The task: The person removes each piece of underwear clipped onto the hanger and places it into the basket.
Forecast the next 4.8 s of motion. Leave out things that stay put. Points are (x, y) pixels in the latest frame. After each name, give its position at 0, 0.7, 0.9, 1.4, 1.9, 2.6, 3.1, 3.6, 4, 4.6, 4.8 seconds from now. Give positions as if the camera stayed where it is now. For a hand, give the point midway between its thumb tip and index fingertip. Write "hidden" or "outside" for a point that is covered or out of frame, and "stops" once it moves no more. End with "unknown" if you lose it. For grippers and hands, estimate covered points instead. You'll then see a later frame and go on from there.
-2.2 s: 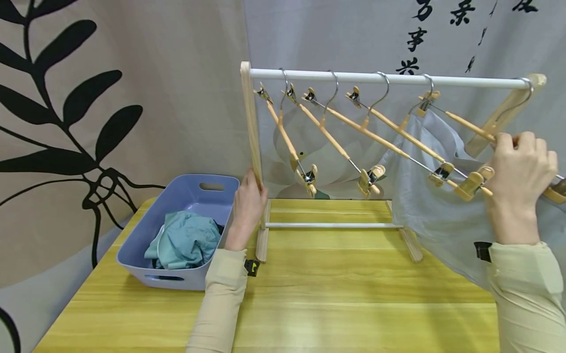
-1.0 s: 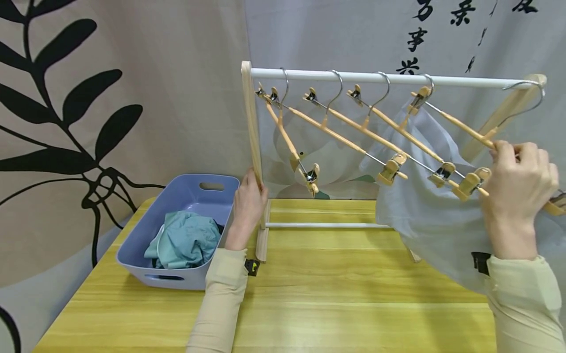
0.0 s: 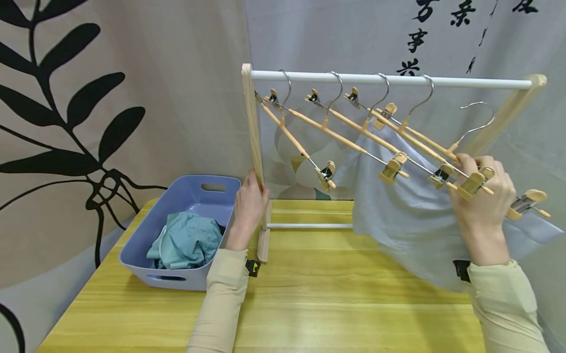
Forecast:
wooden clip hanger: (450, 155) (416, 166) (408, 172) (391, 185) (376, 197) (357, 211) (351, 216) (349, 216) stops
light gray underwear: (420, 222) (401, 224) (394, 226) (379, 236) (365, 243) (352, 253) (346, 255) (344, 255) (343, 256) (342, 256) (351, 271)
left hand: (256, 177) (256, 178) (255, 178) (255, 178) (256, 175) (275, 178) (281, 192) (279, 193) stops
right hand: (454, 158) (428, 175) (415, 175) (399, 186) (383, 197) (363, 211) (358, 215) (355, 215) stops

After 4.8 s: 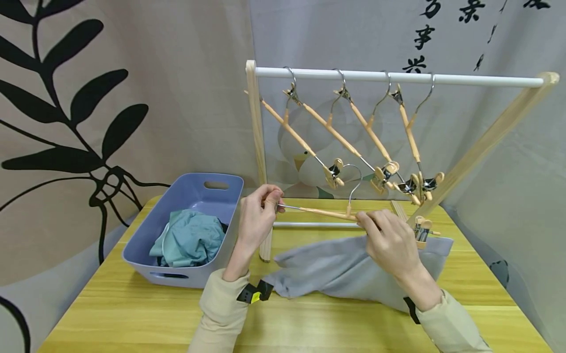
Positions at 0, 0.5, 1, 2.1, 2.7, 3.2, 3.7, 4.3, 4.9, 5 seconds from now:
wooden clip hanger: (348, 217) (348, 217) (345, 218) (338, 222) (328, 220) stops
light gray underwear: (354, 272) (365, 278) (364, 280) (366, 281) (368, 278) (368, 278) (368, 278) (369, 279) (360, 288) (360, 288)
left hand: (278, 193) (278, 194) (275, 187) (312, 218) (302, 217) stops
right hand: (355, 215) (356, 215) (355, 217) (348, 220) (383, 213) (382, 219) (382, 220) (384, 218) stops

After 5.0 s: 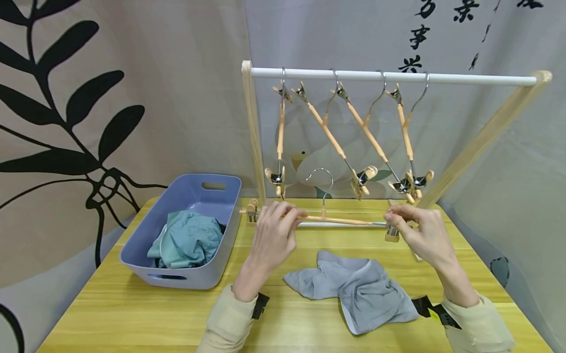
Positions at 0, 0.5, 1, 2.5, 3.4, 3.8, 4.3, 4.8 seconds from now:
wooden clip hanger: (324, 219) (327, 221) (336, 224) (352, 217) (360, 215) stops
light gray underwear: (357, 288) (357, 288) (357, 288) (359, 292) (287, 251) (217, 206) (181, 200) (185, 228)
left hand: (298, 217) (301, 219) (311, 221) (344, 275) (270, 236) (194, 199) (154, 191) (189, 192)
right hand: (380, 214) (363, 212) (348, 227) (363, 223) (372, 221) stops

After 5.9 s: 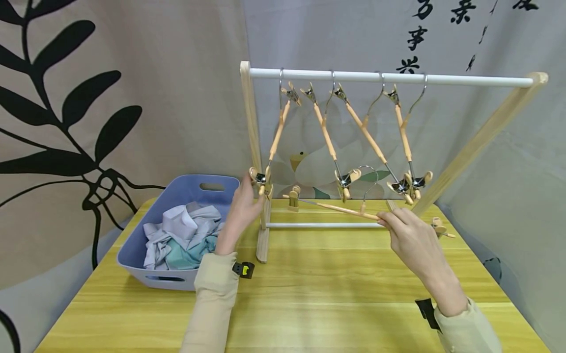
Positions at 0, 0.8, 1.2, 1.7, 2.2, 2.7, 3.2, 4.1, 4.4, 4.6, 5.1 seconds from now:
wooden clip hanger: (363, 214) (368, 211) (385, 205) (416, 195) (448, 179) (483, 165) (499, 140) (462, 134) (457, 134) (454, 135) (450, 131)
right hand: (374, 219) (380, 216) (394, 210) (428, 199) (462, 188) (500, 172) (517, 150) (480, 142) (469, 143) (466, 140) (447, 152)

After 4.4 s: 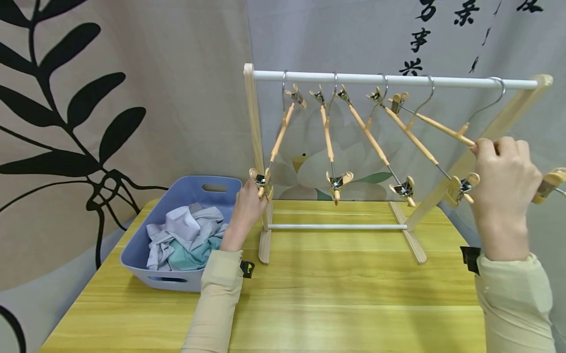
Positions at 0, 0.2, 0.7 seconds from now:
right hand: (472, 145) (469, 142) (450, 154)

